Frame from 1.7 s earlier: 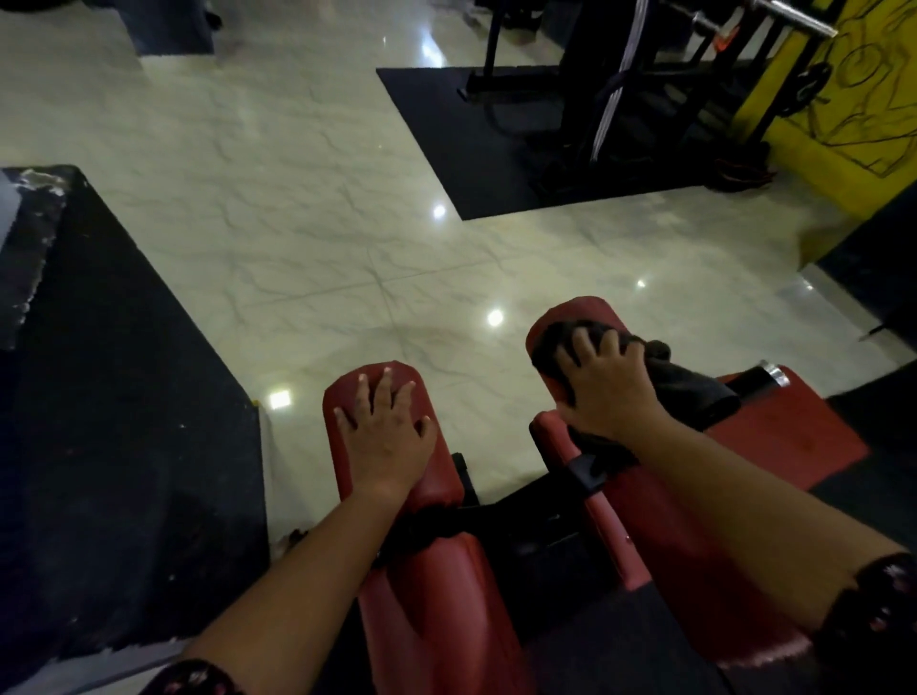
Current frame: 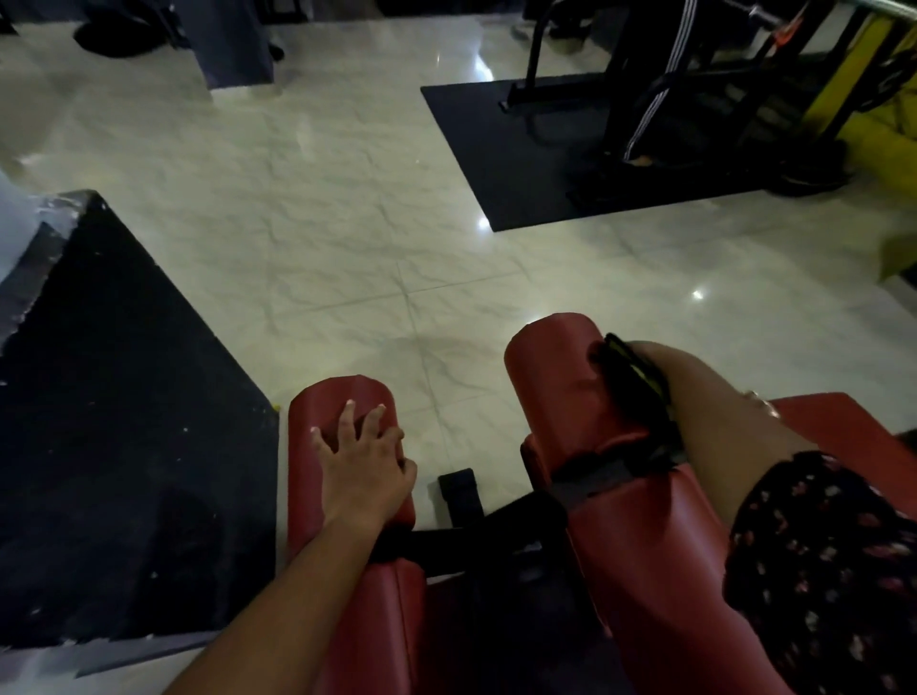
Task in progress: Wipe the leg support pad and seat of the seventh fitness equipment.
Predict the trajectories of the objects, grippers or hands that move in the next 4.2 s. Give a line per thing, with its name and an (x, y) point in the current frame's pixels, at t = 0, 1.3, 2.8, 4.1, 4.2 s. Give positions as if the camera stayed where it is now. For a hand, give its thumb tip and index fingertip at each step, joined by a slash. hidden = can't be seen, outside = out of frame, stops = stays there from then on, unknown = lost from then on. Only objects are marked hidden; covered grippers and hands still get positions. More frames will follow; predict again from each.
dark gray cloth with yellow trim: hidden (818, 579) outside outside outside
left hand: (410, 452)/(399, 425) (571, 534)/(569, 459) (757, 628)/(743, 571) outside outside

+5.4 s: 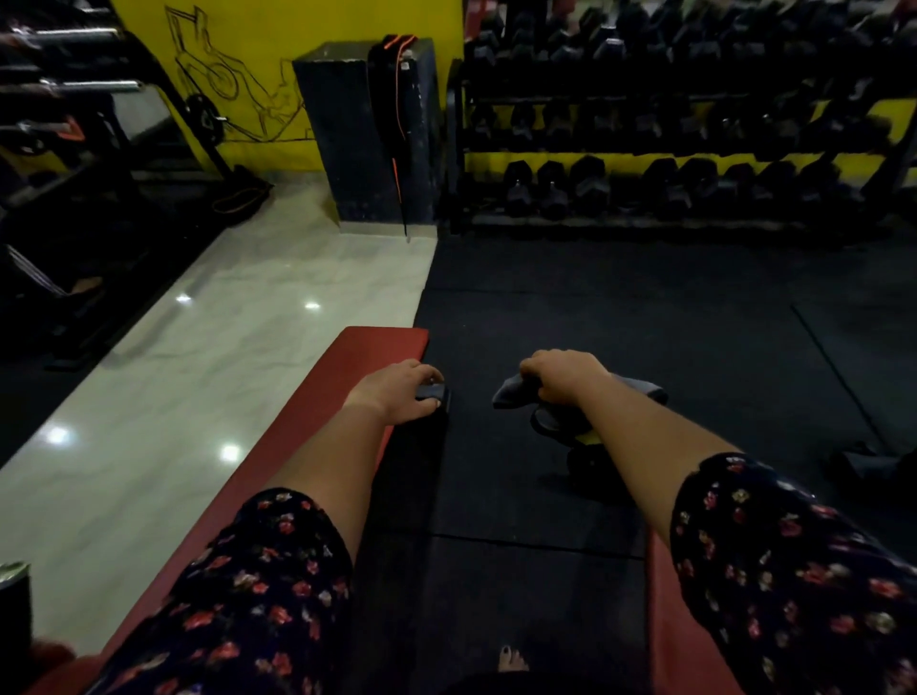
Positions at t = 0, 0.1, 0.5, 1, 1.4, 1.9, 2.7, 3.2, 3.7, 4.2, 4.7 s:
dark gray cloth with yellow trim: (562, 410) (562, 403) (519, 354) (471, 294) (436, 269) (368, 260) (319, 406) (333, 489) (304, 562) (291, 590) (290, 594)
left hand: (438, 400)/(441, 376) (443, 388)/(445, 366) (421, 347)/(418, 327) (386, 292)/(384, 279) (359, 271)/(356, 262) (295, 292)/(278, 287) (284, 528)/(245, 551) (316, 598)/(271, 628) (275, 654)/(231, 671) (221, 687)/outside outside
right hand: (543, 383)/(527, 375) (546, 377)/(529, 369) (501, 331)/(487, 325) (452, 274)/(440, 270) (416, 252)/(404, 251) (338, 248)/(321, 253) (288, 412)/(267, 431) (309, 492)/(278, 522) (312, 566)/(269, 591) (304, 620)/(259, 651) (298, 631)/(268, 667)

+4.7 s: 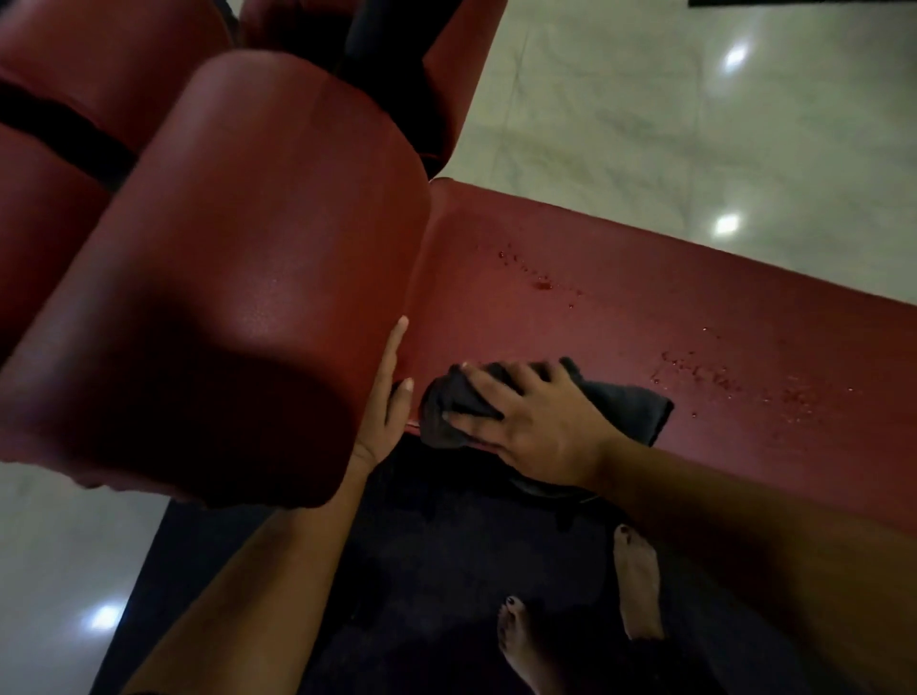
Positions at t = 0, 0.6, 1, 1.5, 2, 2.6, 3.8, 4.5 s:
dark gray cloth with yellow trim: (537, 416) (512, 300) (512, 253) (519, 360) (590, 438) (570, 287) (640, 456) (620, 285)
left hand: (406, 368)/(389, 325) (457, 392)/(410, 334) (469, 423)/(417, 335) (420, 358)/(420, 325) (470, 338)/(480, 313) (481, 337)/(482, 298) (531, 333)/(548, 287) (536, 333)/(540, 292)
right hand: (488, 439)/(448, 404) (459, 288)/(419, 271) (490, 201)/(476, 181) (497, 317)/(470, 275) (544, 447)/(498, 410) (543, 236)/(525, 208) (608, 457)/(584, 407) (613, 234)/(607, 206)

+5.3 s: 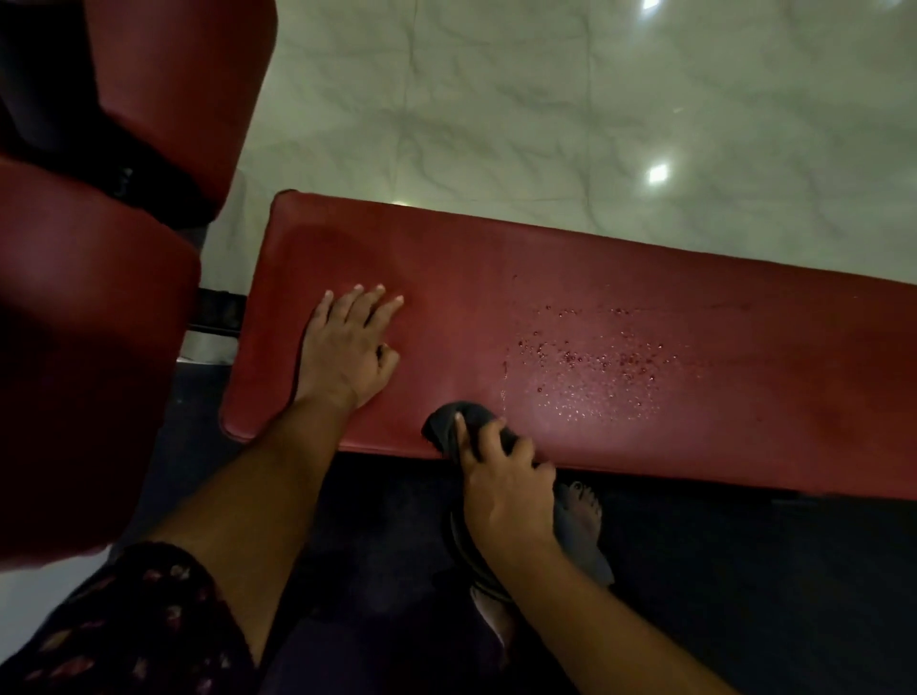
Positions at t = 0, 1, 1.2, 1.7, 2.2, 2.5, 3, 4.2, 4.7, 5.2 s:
dark gray cloth with yellow trim: (504, 487) (516, 282) (513, 305) (552, 482) (595, 438) (586, 324) (576, 307) (635, 393) (624, 309) (645, 419)
left hand: (387, 341)/(390, 297) (443, 338)/(444, 290) (443, 337)/(444, 290) (454, 338)/(465, 302) (507, 355)/(506, 313) (505, 355)/(504, 313) (505, 357)/(505, 313) (554, 354)/(555, 315) (557, 361)/(553, 319) (573, 359)/(586, 323)
right hand: (477, 479)/(464, 415) (509, 242)/(512, 211) (515, 269)/(518, 231) (535, 470)/(526, 404) (571, 419)/(552, 367) (567, 302)/(550, 265) (571, 270)/(569, 229) (620, 352)/(603, 310) (621, 262)/(610, 222) (642, 388)/(638, 337)

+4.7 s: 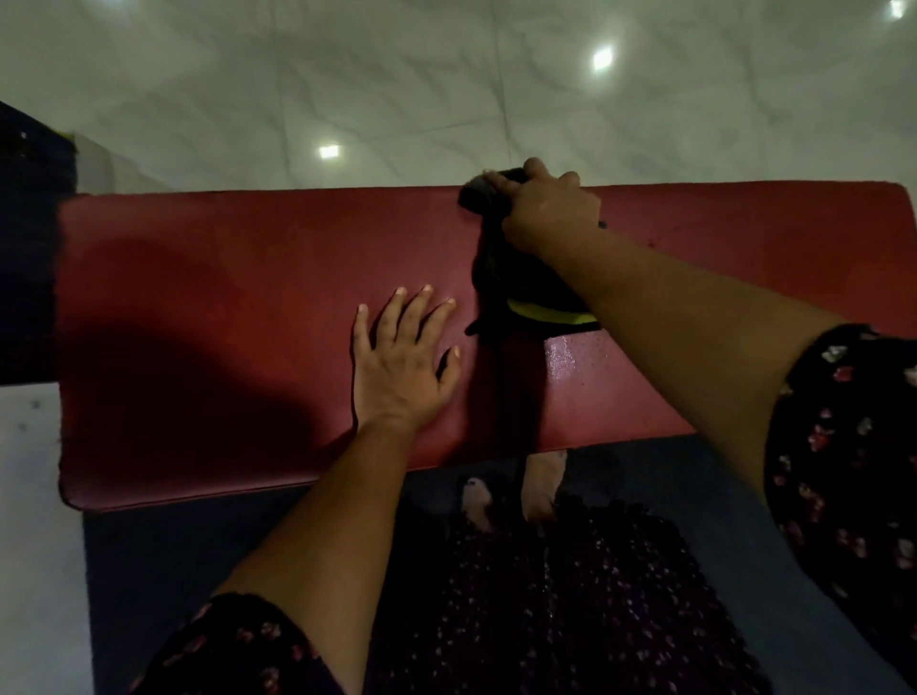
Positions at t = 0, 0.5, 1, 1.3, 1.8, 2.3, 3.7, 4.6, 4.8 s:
dark gray cloth with yellow trim: (523, 269) (551, 396) (599, 499) (604, 448) (578, 274) (598, 326) (645, 275) (702, 483) (700, 408)
left hand: (449, 349)/(441, 299) (462, 348)/(473, 301) (515, 360)/(504, 300) (513, 361)/(502, 299) (490, 334)/(484, 293) (491, 337)/(487, 298) (564, 344)/(561, 292) (638, 340)/(636, 255) (639, 332)/(632, 262)
right hand: (510, 216)/(492, 167) (544, 363)/(536, 305) (581, 462)/(572, 403) (588, 411)/(573, 356) (559, 230)/(531, 192) (599, 286)/(589, 233) (640, 229)/(623, 188) (707, 484)/(691, 430) (708, 408)/(690, 361)

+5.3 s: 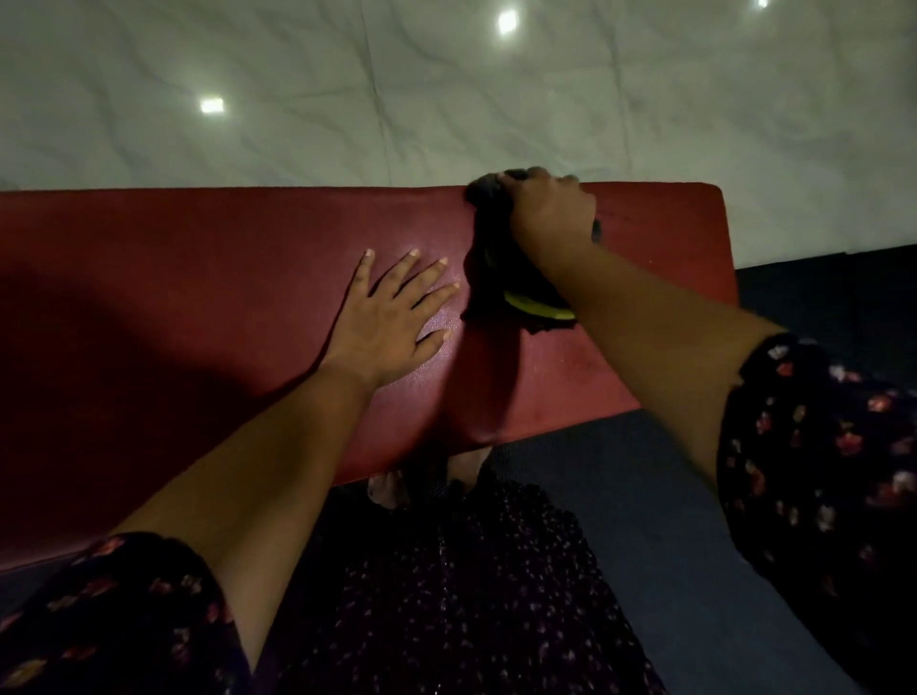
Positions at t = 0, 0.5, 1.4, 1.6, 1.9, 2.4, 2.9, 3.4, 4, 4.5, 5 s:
dark gray cloth with yellow trim: (516, 258) (566, 427) (563, 266) (561, 265) (589, 381) (617, 442) (589, 259) (616, 377) (643, 397) (639, 263) (650, 332)
left hand: (446, 328)/(448, 279) (465, 327)/(463, 274) (492, 318)/(491, 255) (493, 317)/(493, 255) (497, 313)/(491, 254) (538, 306)/(557, 246) (530, 310)/(544, 258) (542, 283)/(541, 249) (576, 279)/(585, 239) (580, 278)/(581, 242) (597, 274)/(590, 242)
right hand: (520, 200)/(512, 182) (566, 407)/(552, 353) (562, 211)/(553, 188) (556, 241)/(566, 193) (569, 377)/(591, 315) (605, 422)/(625, 374) (590, 237)/(593, 186) (626, 357)/(632, 308) (642, 374)/(644, 337) (644, 226)/(636, 193) (662, 313)/(667, 266)

